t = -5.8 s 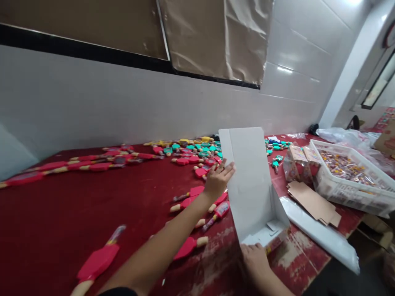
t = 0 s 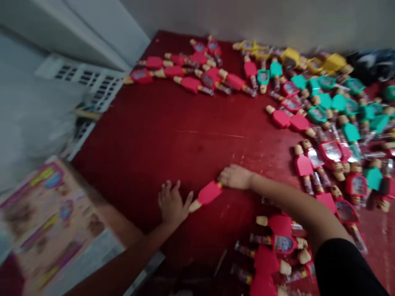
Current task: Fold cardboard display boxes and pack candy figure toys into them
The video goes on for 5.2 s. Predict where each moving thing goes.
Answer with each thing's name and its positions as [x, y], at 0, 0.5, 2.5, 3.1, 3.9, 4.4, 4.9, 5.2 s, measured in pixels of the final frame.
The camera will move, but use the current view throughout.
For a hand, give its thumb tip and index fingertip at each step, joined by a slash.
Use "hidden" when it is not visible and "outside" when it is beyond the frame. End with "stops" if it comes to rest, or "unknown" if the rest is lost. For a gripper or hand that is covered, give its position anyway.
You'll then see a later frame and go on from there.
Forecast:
yellow candy figure toy: [248, 46] [248, 46] [248, 46] [248, 46] [248, 46] [248, 46] [248, 46] [231, 86]
yellow candy figure toy: hidden [252, 73] [252, 73] [252, 73] [252, 73] [252, 73] [252, 73] [237, 114]
left hand: [188, 194]/[177, 186] [182, 204]/[174, 195] [196, 138]/[198, 132] [182, 114]/[174, 111] [179, 112]/[173, 107] [179, 110]/[172, 105] [178, 109]/[173, 107] [180, 112]/[173, 108]
right hand: [221, 187]/[219, 185] [238, 139]/[243, 139] [234, 129]/[245, 123] [170, 49]/[191, 60] [228, 114]/[231, 109] [263, 111]/[266, 103] [213, 64]/[225, 66] [214, 100]/[219, 90]

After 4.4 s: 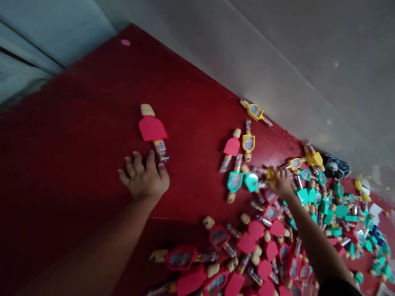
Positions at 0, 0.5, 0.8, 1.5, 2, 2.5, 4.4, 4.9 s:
red candy figure toy: [152, 129] [152, 129] [152, 129] [156, 124] [260, 195] [255, 204] hidden hidden
yellow candy figure toy: [255, 111] [255, 111] [243, 141] [224, 161] [206, 180] stops
yellow candy figure toy: [248, 143] [248, 143] [237, 171] [225, 184] [215, 196] stops
left hand: [162, 165]/[151, 152] [161, 164]/[151, 152] [162, 165]/[150, 153] [162, 166]/[150, 153] [167, 167]/[153, 154] [252, 166]/[248, 156] [267, 171]/[254, 158] [263, 169]/[253, 158]
right hand: [268, 181]/[272, 168] [233, 127]/[245, 124] [217, 153]/[225, 139] [163, 132]/[153, 114] [264, 207]/[263, 193] [255, 219]/[258, 203] [320, 220]/[328, 215] [336, 217]/[326, 219]

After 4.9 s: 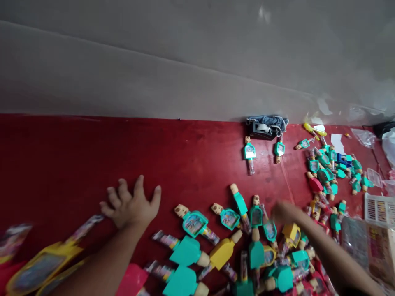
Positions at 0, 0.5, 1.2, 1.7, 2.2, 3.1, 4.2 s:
teal candy figure toy: [249, 151] [243, 156] [227, 234] [227, 234] hidden hidden hidden
teal candy figure toy: [280, 149] [259, 160] [232, 260] [205, 263] [205, 263] hidden hidden
right hand: [279, 180]/[280, 184] [234, 163]/[250, 160] outside/[209, 284] [225, 174]/[239, 161] [197, 208]/[228, 187] [198, 192]/[217, 174] [192, 193]/[215, 174]

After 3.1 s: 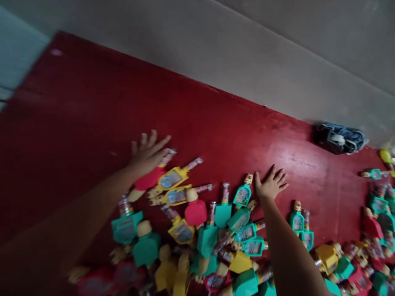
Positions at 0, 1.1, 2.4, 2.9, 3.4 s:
left hand: [164, 140]/[164, 136] [165, 281]/[158, 252] [53, 249]/[4, 251] [50, 251]/[1, 254] [42, 253]/outside

